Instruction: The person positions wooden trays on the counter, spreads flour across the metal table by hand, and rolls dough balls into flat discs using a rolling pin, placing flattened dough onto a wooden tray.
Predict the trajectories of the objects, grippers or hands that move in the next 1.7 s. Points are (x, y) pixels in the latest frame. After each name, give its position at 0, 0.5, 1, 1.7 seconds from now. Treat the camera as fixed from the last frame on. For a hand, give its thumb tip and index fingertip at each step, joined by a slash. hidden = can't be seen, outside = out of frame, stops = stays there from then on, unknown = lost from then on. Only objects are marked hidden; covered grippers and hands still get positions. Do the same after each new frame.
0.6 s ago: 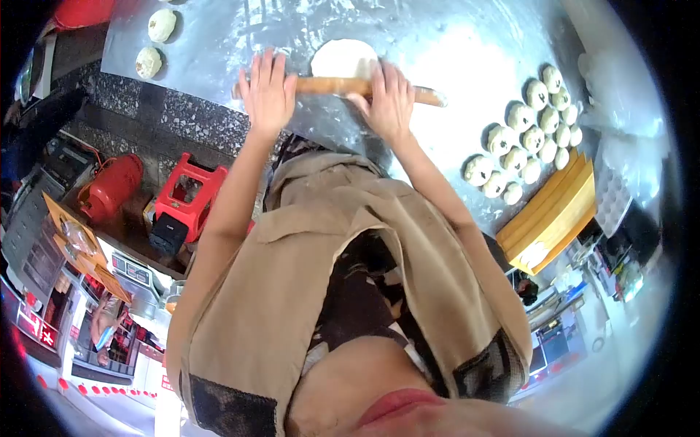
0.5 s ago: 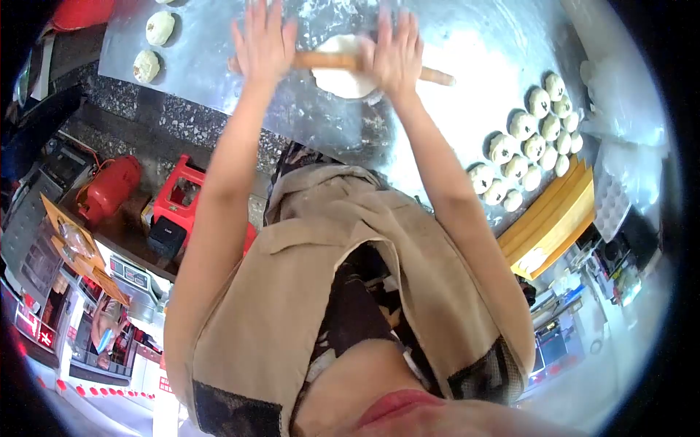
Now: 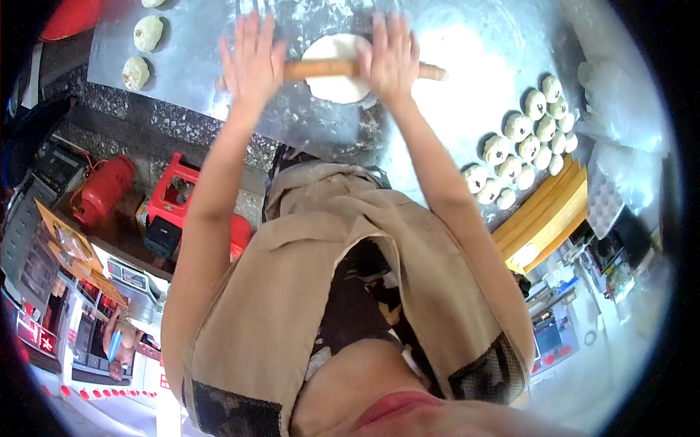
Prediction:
wooden rolling pin: (331, 68) (349, 123) (391, 96) (339, 102)
left hand: (280, 45)/(268, 13) (303, 152)/(312, 122) (431, 74)/(448, 54) (325, 85)/(341, 56)
right hand: (358, 44)/(380, 15) (386, 131)/(399, 112) (390, 138)/(409, 127) (345, 140)/(363, 122)

